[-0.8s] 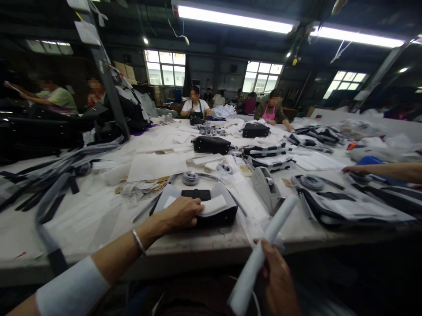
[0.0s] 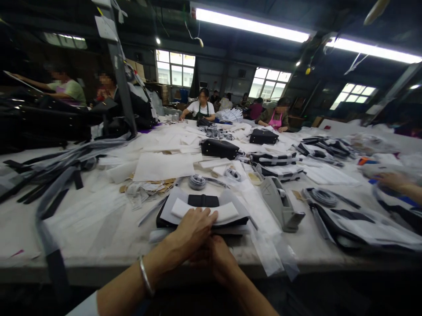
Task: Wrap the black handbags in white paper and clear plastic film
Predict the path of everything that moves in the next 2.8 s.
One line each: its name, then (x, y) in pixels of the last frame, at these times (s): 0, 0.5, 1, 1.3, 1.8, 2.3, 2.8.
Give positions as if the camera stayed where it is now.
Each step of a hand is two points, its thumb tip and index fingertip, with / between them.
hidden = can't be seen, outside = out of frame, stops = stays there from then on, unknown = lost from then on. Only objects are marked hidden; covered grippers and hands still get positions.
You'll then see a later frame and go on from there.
white foam roll: (194, 234) (193, 231) (154, 241) stops
folded white foam pad: (204, 212) (205, 216) (203, 217) (205, 215) (201, 206) (196, 208) (187, 205)
left hand: (206, 228)/(214, 219) (206, 235)/(216, 220) (205, 233)/(215, 221) (209, 233)/(214, 221) (203, 220)/(211, 211) (196, 220)/(204, 209) (178, 218)/(196, 209)
right hand: (199, 233)/(194, 241) (208, 238)/(205, 246) (225, 229)/(214, 223) (227, 232)/(216, 225) (223, 222)/(213, 212) (213, 216)/(206, 214) (241, 180)/(239, 181)

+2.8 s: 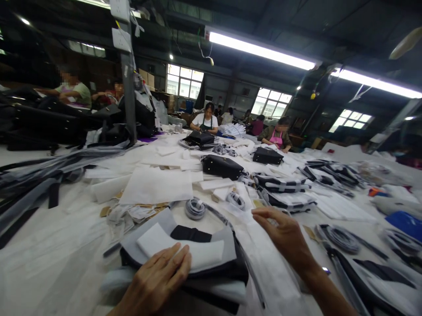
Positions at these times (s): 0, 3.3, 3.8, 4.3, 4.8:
clear plastic film strip: hidden (224, 313) (217, 200) (223, 229) (222, 244)
folded white foam pad: (181, 250) (201, 249) (200, 251) (200, 250) (196, 248)
left hand: (168, 273)/(193, 259) (206, 269)/(215, 254) (209, 274)/(214, 257) (208, 272)/(214, 256) (220, 283)/(216, 263)
right hand: (253, 221)/(250, 220) outside (216, 200)/(218, 197) (225, 231)/(226, 235) (227, 259)/(220, 264)

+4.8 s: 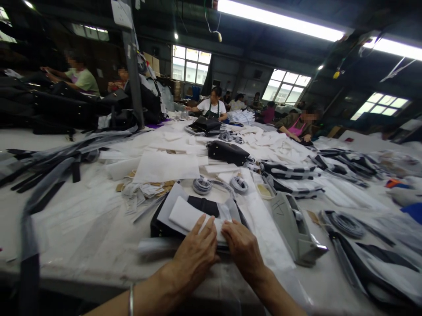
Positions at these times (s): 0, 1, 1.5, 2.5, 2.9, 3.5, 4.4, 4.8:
clear plastic film strip: (224, 219) (228, 205) (226, 221) (233, 272) (234, 276) (230, 237) (226, 231) (228, 228)
left hand: (220, 250)/(218, 235) (218, 234)/(222, 234) (217, 232)/(223, 231) (219, 238)/(228, 241) (223, 252)/(228, 244) (224, 249)/(228, 249) (227, 244)/(229, 239) (224, 246)/(229, 238)
right hand: (228, 231)/(221, 235) (233, 194)/(236, 198) (224, 234)/(222, 241) (245, 262)/(238, 260) (241, 298)/(226, 285) (239, 251)/(225, 247) (220, 224)/(226, 224) (224, 214)/(231, 219)

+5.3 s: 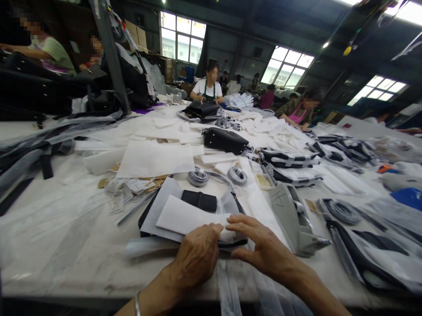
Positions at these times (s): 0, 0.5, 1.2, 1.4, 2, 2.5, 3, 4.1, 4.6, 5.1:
clear plastic film strip: (228, 255) (227, 252) (232, 279) (231, 278) (230, 257) (231, 254) (228, 259) (226, 227) stops
left hand: (212, 240)/(224, 233) (215, 242)/(226, 233) (221, 248)/(224, 249) (221, 246)/(223, 249) (222, 244)/(224, 244) (221, 246)/(225, 242) (219, 243)/(225, 243) (222, 247)/(229, 238) stops
right hand: (233, 250)/(227, 233) (232, 246)/(224, 253) (250, 315)/(236, 292) (246, 299)/(231, 292) (246, 275)/(237, 283) (243, 273)/(236, 281) (240, 282)/(229, 293) (220, 217)/(226, 218) (317, 218)/(316, 220) (308, 218)/(311, 229)

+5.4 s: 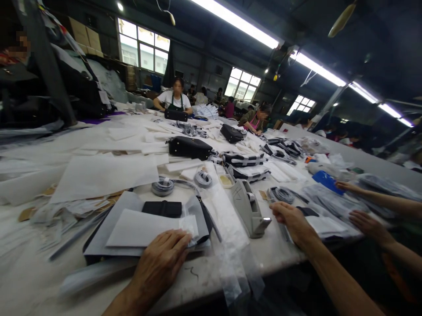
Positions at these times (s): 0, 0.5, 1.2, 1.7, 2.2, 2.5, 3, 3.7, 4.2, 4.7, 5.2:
clear plastic film strip: (189, 227) (184, 229) (181, 232) (180, 226) (185, 227) (183, 227) (183, 229) (183, 234) stops
folded white foam pad: (152, 230) (154, 233) (158, 233) (160, 234) (159, 232) (159, 232) (152, 233) (157, 237) (158, 238) (160, 236) (163, 239)
left hand: (184, 247)/(192, 237) (183, 248)/(193, 238) (185, 249)/(191, 241) (186, 251)/(191, 240) (186, 250)/(190, 245) (186, 251)/(189, 245) (176, 261)/(180, 253) (107, 255)/(117, 242) (105, 257)/(108, 250) (104, 265)/(111, 256) (113, 272)/(123, 257)
right hand: (269, 208)/(271, 213) (268, 238)/(277, 244) (187, 228)/(185, 223) (185, 219)/(181, 207) (188, 210)/(187, 207) (187, 207)/(187, 208) (161, 233)/(156, 226) (142, 250)/(131, 231) (143, 253)/(123, 239) (130, 259)/(127, 237) (135, 266)/(136, 240)

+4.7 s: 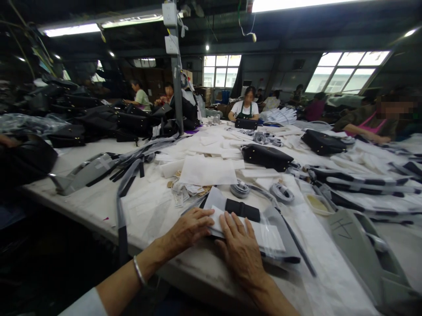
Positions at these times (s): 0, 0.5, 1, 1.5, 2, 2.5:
folded white foam pad: (245, 229) (250, 233) (250, 235) (252, 229) (255, 220) (251, 216)
left hand: (209, 230)/(213, 226) (217, 238)/(222, 231) (218, 255)/(224, 246) (219, 236)/(226, 230) (222, 227)/(232, 219) (221, 218)/(231, 214)
right hand: (222, 236)/(220, 218) (227, 243)/(227, 223) (224, 255)/(224, 230) (219, 250)/(227, 221) (229, 227)/(228, 216) (231, 218)/(229, 208)

